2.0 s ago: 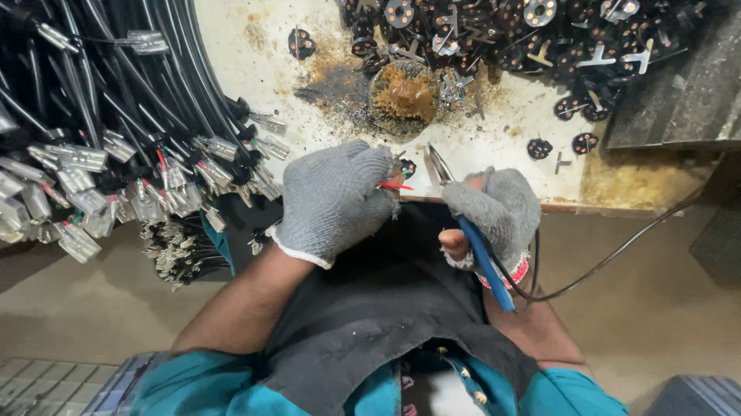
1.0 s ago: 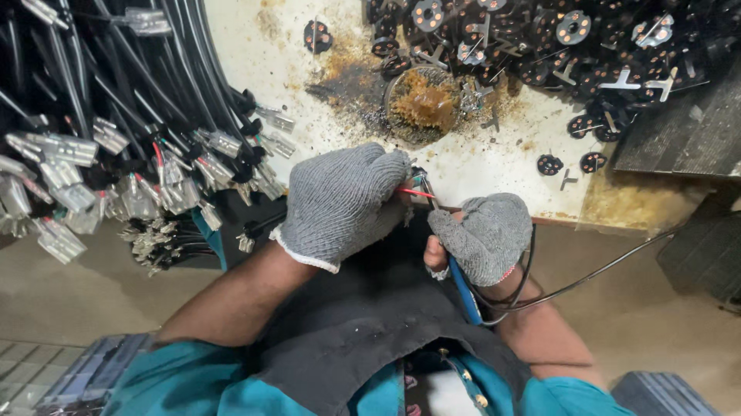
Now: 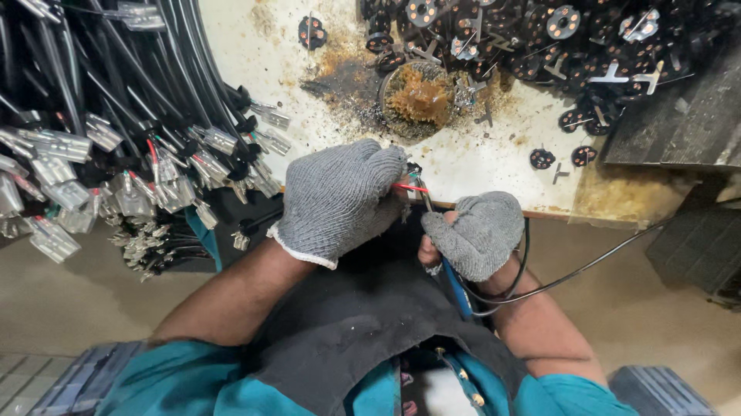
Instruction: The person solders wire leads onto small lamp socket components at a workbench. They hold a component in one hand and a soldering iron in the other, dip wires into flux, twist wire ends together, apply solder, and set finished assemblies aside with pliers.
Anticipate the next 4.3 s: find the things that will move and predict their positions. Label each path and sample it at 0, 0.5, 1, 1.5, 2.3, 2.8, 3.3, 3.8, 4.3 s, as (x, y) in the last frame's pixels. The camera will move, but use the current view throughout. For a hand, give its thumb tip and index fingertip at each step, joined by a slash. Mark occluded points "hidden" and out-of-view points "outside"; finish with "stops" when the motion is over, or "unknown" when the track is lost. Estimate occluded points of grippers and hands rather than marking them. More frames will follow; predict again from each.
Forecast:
blue-handled soldering iron: (447, 261) (462, 230) (464, 242) (491, 211) (493, 210) (492, 211) (512, 196) (501, 192) (502, 187)
black cable with red and green leads: (399, 186) (399, 180) (398, 180) (394, 190) (397, 200) (388, 202) (342, 128) (339, 114) (339, 113)
round black lamp socket disc: (412, 172) (412, 172) (412, 172) (423, 175) (418, 173) (410, 156) (347, 63) (352, 57) (352, 55)
left hand: (403, 191)/(390, 179) (395, 187)/(388, 170) (398, 190)/(388, 173) (391, 204)/(388, 187) (398, 220)/(399, 199) (410, 218)/(398, 204) (375, 134)/(356, 131) (378, 120)/(353, 113) (378, 114)/(356, 112)
right hand: (423, 221)/(434, 247) (435, 209)/(447, 195) (430, 224)/(439, 209) (469, 217)/(498, 161) (422, 204)/(438, 196) (428, 207)/(489, 180) (453, 161)/(534, 160) (441, 166)/(473, 164) (440, 163)/(475, 163)

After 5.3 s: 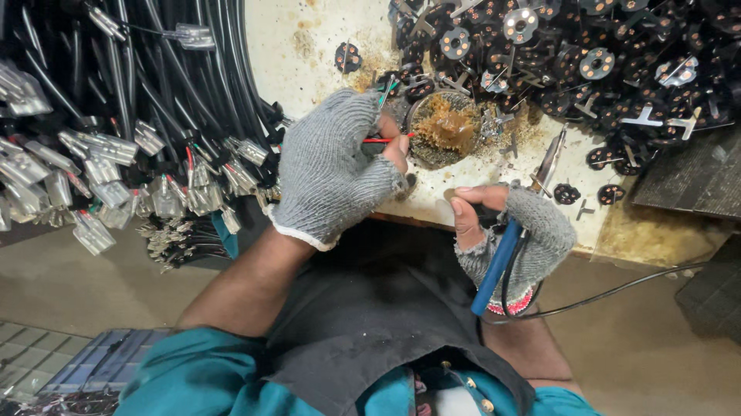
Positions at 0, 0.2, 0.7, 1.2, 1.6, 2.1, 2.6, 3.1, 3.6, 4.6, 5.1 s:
blue-handled soldering iron: (515, 225) (514, 224) (507, 225) (496, 254) (476, 232) (472, 227) (477, 259) (471, 282) (462, 283) stops
black cable with red and green leads: (369, 140) (372, 140) (379, 191) (404, 242) (406, 198) (410, 195) (411, 197) (419, 199) stops
round black lamp socket disc: (390, 84) (391, 85) (388, 123) (446, 221) (422, 199) stops
left hand: (407, 146)/(386, 139) (407, 147)/(389, 139) (396, 182)/(377, 180) (416, 278)/(406, 264) (410, 213)/(400, 202) (408, 214)/(403, 198) (416, 204)/(405, 199) (415, 212)/(409, 200) stops
right hand: (455, 195)/(464, 194) (454, 193)/(466, 194) (448, 190)/(463, 188) (441, 216)/(453, 206) (427, 205)/(438, 188) (431, 208)/(436, 196) (436, 268)/(460, 212) (442, 263)/(442, 247) (437, 266)/(436, 251) (442, 256)/(453, 279) (440, 264)/(439, 254)

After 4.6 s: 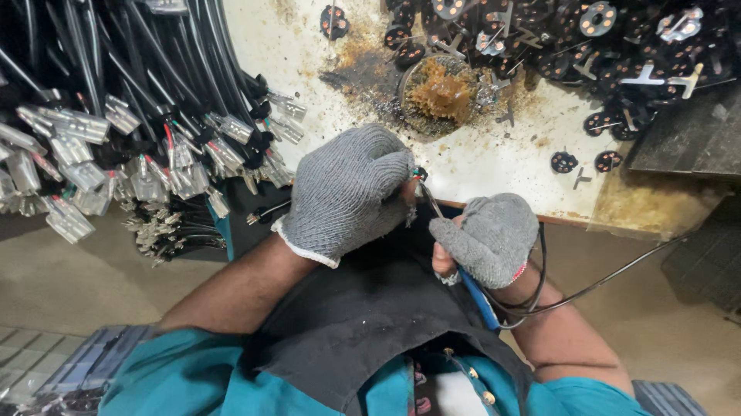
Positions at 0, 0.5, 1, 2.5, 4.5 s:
blue-handled soldering iron: (457, 260) (458, 258) (621, 235) (447, 216) (480, 195)
round black lamp socket disc: (563, 162) (563, 162) (563, 162) (453, 144) hidden
left hand: (409, 190)/(402, 175) (411, 192)/(404, 172) (410, 179)/(402, 168) (409, 181)/(399, 167) (575, 182)/(693, 86)
right hand: (435, 233)/(447, 256) (434, 241)/(433, 230) (568, 206)/(603, 199) (427, 175)/(432, 163) (466, 164)/(466, 142)

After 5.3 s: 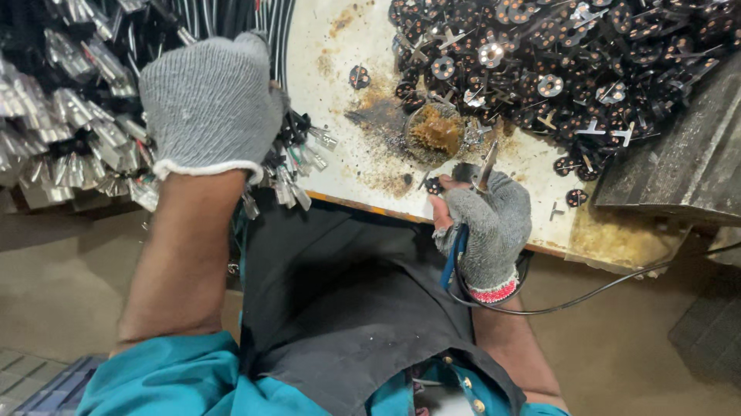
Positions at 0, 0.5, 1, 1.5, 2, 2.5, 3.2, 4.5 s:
blue-handled soldering iron: (464, 225) (519, 248) (469, 269) (491, 264) (493, 270) (508, 247) (472, 220) (475, 269)
black cable with red and green leads: hidden (399, 234) (378, 268) (405, 261) (395, 241) (402, 241) (380, 157) (410, 208)
left hand: (276, 94)/(249, 72) (343, 254)/(357, 225) (369, 300)/(393, 245) (397, 283)/(414, 255) (411, 254)/(407, 242) (428, 236)/(407, 229) (412, 160)/(397, 153) (414, 222)/(406, 206)
right hand: (432, 198)/(447, 190) (452, 239)/(466, 209) (411, 265)/(413, 260) (438, 249)/(436, 252) (430, 254)/(435, 245) (446, 232)/(451, 229) (436, 208)/(445, 182) (451, 251)/(459, 241)

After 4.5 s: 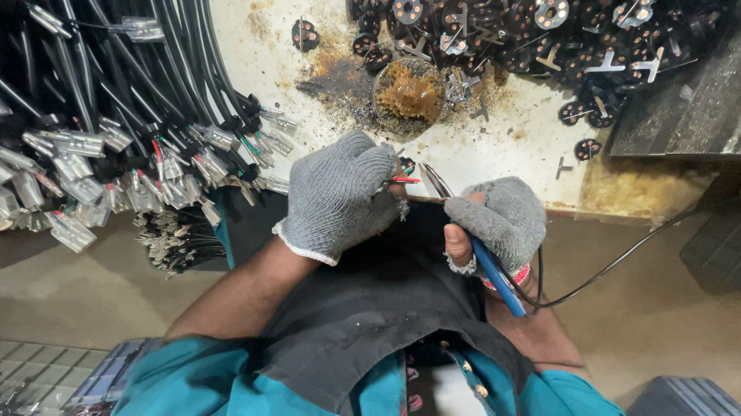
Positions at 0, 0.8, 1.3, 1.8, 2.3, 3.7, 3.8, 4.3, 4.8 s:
blue-handled soldering iron: (472, 240) (472, 240) (463, 241) (454, 249) (472, 244) (478, 240) (492, 219) (475, 187) (485, 209)
left hand: (401, 193)/(388, 178) (387, 194)/(384, 177) (396, 191)/(384, 178) (399, 188)/(386, 175) (399, 183)/(391, 168) (400, 178)/(390, 169) (397, 176)/(391, 167) (399, 186)/(389, 172) (403, 209)/(397, 186)
right hand: (445, 223)/(453, 210) (444, 224)/(451, 206) (434, 227)/(440, 206) (430, 223)/(431, 224) (443, 225)/(445, 210) (446, 213)/(457, 206) (469, 214)/(485, 191) (432, 184)/(452, 167) (420, 195)/(418, 189)

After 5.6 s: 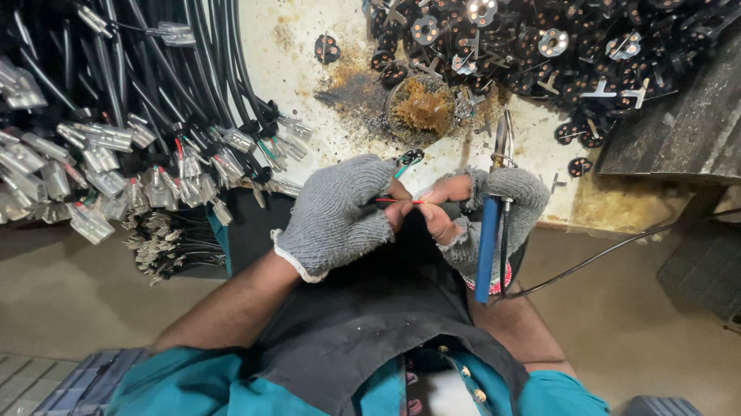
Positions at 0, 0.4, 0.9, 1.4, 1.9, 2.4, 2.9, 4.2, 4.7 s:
blue-handled soldering iron: (492, 208) (478, 221) (494, 210) (494, 212) (472, 214) (459, 205) (458, 203) (458, 252) (477, 256)
round black lamp socket disc: (412, 156) (393, 151) (362, 76) (387, 164) (428, 209) (414, 173) stops
black cable with red and green leads: (384, 199) (375, 196) (356, 133) (356, 204) (386, 244) (393, 186) (396, 183) (408, 179) (407, 182)
left hand: (401, 216)/(395, 202) (402, 203)/(388, 193) (384, 142)/(365, 132) (388, 216)/(373, 208) (398, 273)/(391, 250) (392, 205)/(384, 193) (398, 194)/(396, 180) (406, 203)/(397, 186) (405, 196)/(399, 181)
right hand: (431, 209)/(465, 183) (416, 206)/(426, 203) (440, 176)/(448, 173) (432, 190)/(446, 171) (427, 206)/(430, 194) (411, 197)/(421, 169) (412, 196)/(421, 172) (438, 236)/(435, 223) (448, 237)/(452, 222)

